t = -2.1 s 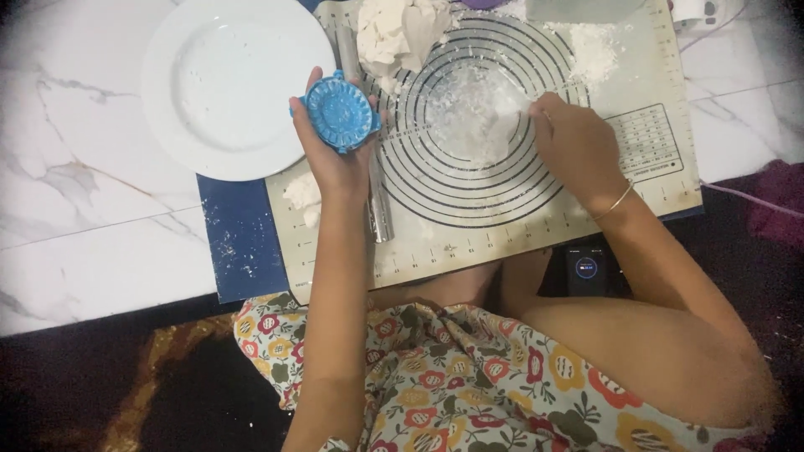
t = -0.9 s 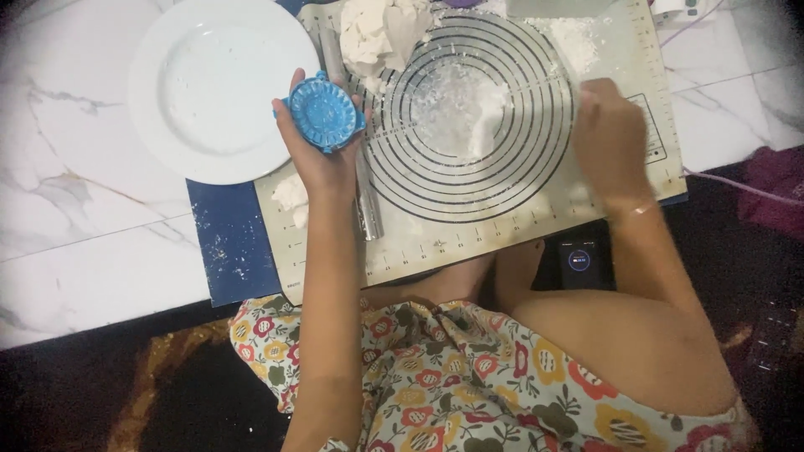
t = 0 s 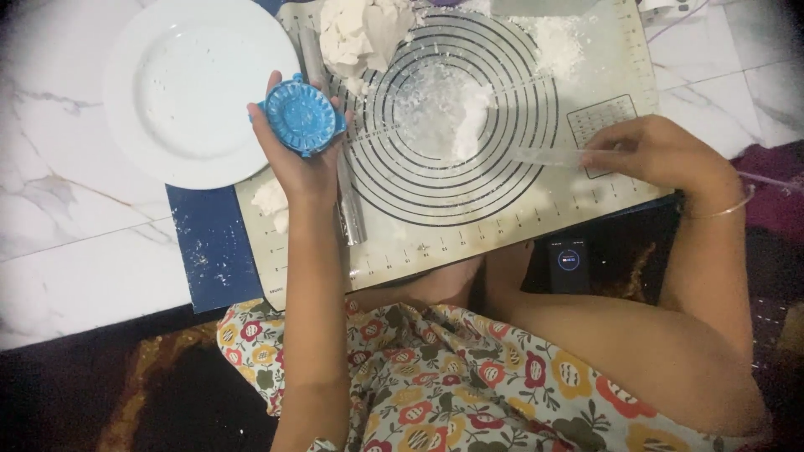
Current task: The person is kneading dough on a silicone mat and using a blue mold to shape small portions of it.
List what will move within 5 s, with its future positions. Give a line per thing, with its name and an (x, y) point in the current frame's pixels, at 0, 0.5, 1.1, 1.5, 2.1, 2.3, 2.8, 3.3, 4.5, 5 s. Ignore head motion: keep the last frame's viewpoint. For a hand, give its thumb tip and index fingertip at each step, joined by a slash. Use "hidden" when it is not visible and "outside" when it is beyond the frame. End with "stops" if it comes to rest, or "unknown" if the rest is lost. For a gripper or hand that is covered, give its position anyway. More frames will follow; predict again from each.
blue dumpling mold: (300, 116) (299, 116) (315, 120) (330, 124) (248, 191) (240, 218) (228, 250) (227, 254) (227, 254) (232, 247)
clear plastic knife: (553, 157) (590, 77) (554, 80) (534, 93) (541, 91) (533, 99) (510, 117) (514, 121) (520, 115) (517, 123)
small dough portion: (271, 202) (271, 202) (271, 202) (271, 202) (271, 202) (271, 202) (271, 202) (283, 192) (441, 123) (429, 144)
left hand: (251, 108)/(278, 74) (249, 107)/(279, 74) (265, 103)/(306, 79) (286, 103)/(322, 75) (227, 172)/(230, 163) (211, 211)/(207, 199) (199, 250)/(198, 243) (319, 193)/(308, 169) (471, 152)/(449, 118) (270, 236)/(197, 230)
right hand: (583, 163)/(583, 165) (598, 80)/(608, 77) (578, 97)/(574, 81) (557, 110)/(553, 96) (576, 117)/(566, 101) (567, 125)/(555, 110) (546, 138)/(537, 125) (548, 142)/(541, 129) (544, 132)/(540, 120) (539, 142)/(540, 137)

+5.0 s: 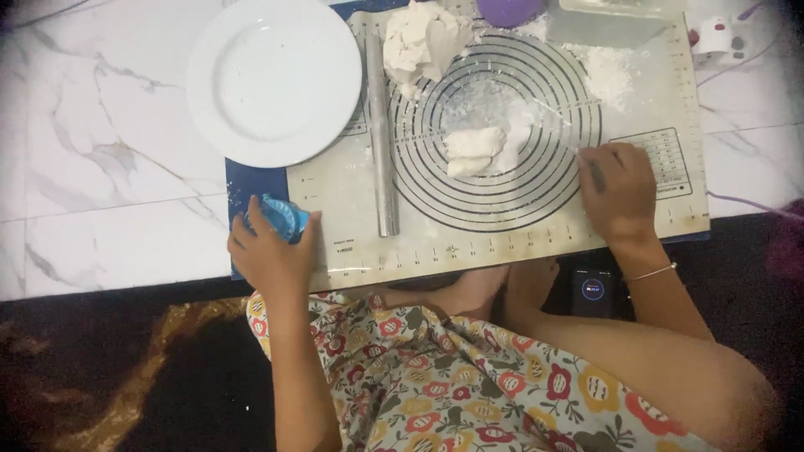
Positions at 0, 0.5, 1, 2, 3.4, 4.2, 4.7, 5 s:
blue dumpling mold: (280, 220) (340, 189) (331, 194) stops
clear plastic knife: (563, 138) (566, 136) (585, 166) (585, 166) hidden hidden hidden hidden
metal rolling pin: (381, 136) (381, 136) (375, 130) (260, 106) (267, 71) stops
small dough portion: (474, 151) (474, 151) (474, 151) (460, 152) (441, 160) (457, 141) stops
large dough lump: (423, 43) (423, 43) (423, 43) (423, 43) (423, 43) (409, 53) (412, 54) (409, 35)
left hand: (315, 215)/(252, 200) (372, 200)/(329, 154) (385, 190)/(366, 148) (279, 155)/(255, 125) (308, 115)/(267, 83) (342, 98)/(331, 76) (344, 98)/(334, 77) (366, 106)/(355, 86)
right hand: (581, 160)/(583, 156) (584, 162)/(585, 157) (479, 179)/(484, 132) (429, 166)/(439, 143) (422, 181)/(424, 150) (401, 109)/(380, 53) (404, 94)/(390, 43) (395, 74)/(391, 12)

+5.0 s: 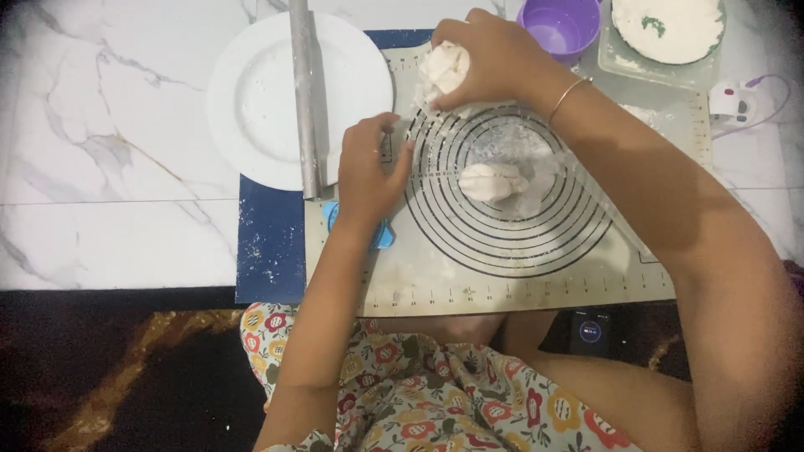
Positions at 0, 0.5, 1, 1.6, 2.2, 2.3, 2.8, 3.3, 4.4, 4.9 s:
small dough portion: (491, 182) (491, 182) (491, 182) (491, 182) (491, 182) (491, 182) (491, 182) (491, 182) (476, 173) (471, 174)
left hand: (407, 141)/(398, 120) (425, 163)/(418, 147) (424, 167)/(423, 151) stops
right hand: (435, 109)/(437, 47) (429, 113)/(414, 57) (433, 113)/(454, 51) (431, 104)/(462, 71) (443, 123)/(454, 54) (446, 118)/(452, 53) (445, 111)/(452, 67) (471, 121)/(474, 62) (453, 181)/(464, 160) (448, 168)/(468, 159)

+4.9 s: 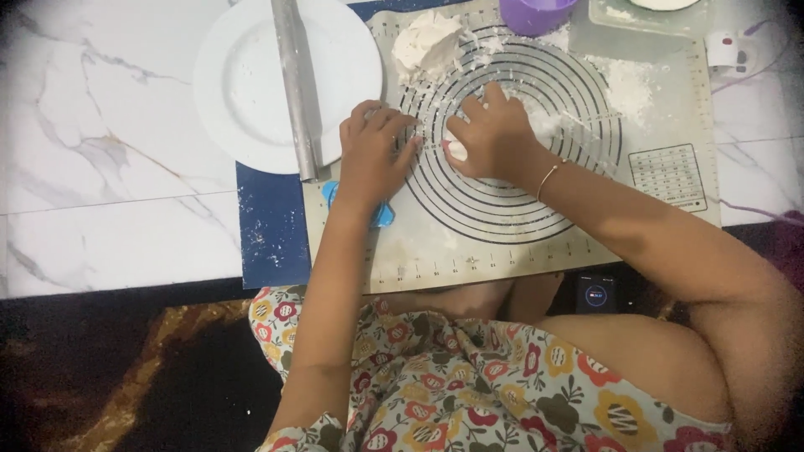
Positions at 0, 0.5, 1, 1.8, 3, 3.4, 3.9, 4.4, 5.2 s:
small dough portion: (465, 143) (463, 142) (466, 144) hidden (465, 142) (476, 140) (491, 137) (506, 134) (508, 125)
left hand: (418, 139)/(417, 126) (417, 137)/(416, 125) (418, 137)/(418, 123) (531, 165)/(522, 90) (539, 138)/(504, 98) (541, 137)/(502, 101) (545, 136)/(507, 87) (532, 136)/(494, 103) (537, 129)/(500, 109)
right hand: (442, 139)/(461, 128) (439, 139)/(460, 127) (435, 143)/(465, 129) (574, 56)/(529, 71) (531, 96)/(546, 88) (538, 111)/(547, 96) (539, 118)/(556, 96) (561, 128)/(580, 88) (547, 86)/(568, 88)

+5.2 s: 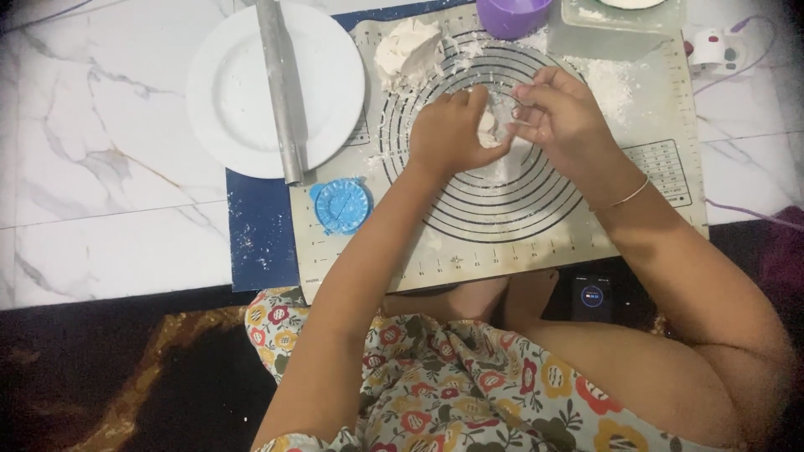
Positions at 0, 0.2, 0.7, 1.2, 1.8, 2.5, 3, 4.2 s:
small dough portion: (484, 127) (485, 127) (455, 132) (434, 131) (429, 128) (449, 156) (487, 155) (455, 136)
left hand: (513, 130)/(478, 111) (516, 130)/(478, 116) (450, 169)/(414, 79) (377, 120)/(386, 83) (371, 111)/(394, 89) (414, 108)/(419, 98) (504, 166)/(480, 137) (489, 132)/(459, 130)
right hand: (519, 87)/(539, 88) (519, 90)/(538, 90) (466, 132)/(476, 99) (415, 154)/(441, 117) (410, 137)/(447, 125) (442, 176)/(440, 131) (511, 133)/(497, 121) (486, 178)/(522, 126)

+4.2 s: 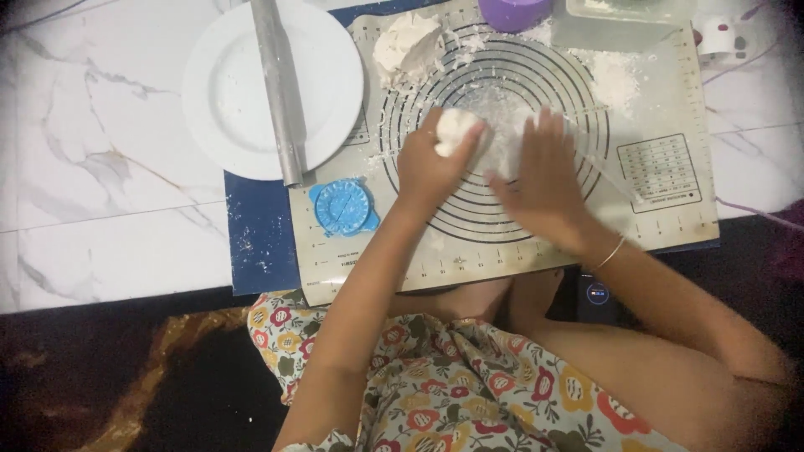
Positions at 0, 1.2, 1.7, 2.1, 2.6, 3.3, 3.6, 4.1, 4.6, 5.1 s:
small dough portion: (457, 132) (393, 128) (388, 130) (390, 129) (404, 128) (392, 125) (384, 126) stops
left hand: (493, 127)/(462, 126) (344, 97)/(405, 91) (337, 102)/(395, 94) (341, 99)/(395, 90) (369, 93)/(414, 85) (352, 78)/(402, 86) (334, 77)/(393, 81) (339, 92)/(389, 87) stops
right hand: (489, 174)/(527, 120) (430, 90)/(462, 26) (436, 127)/(450, 56) (467, 57)/(451, 29) (469, 61)/(437, 37) (454, 105)/(447, 108) (440, 99)/(439, 94) (439, 95)/(439, 84) (435, 87)/(437, 78) (414, 82)/(439, 71)

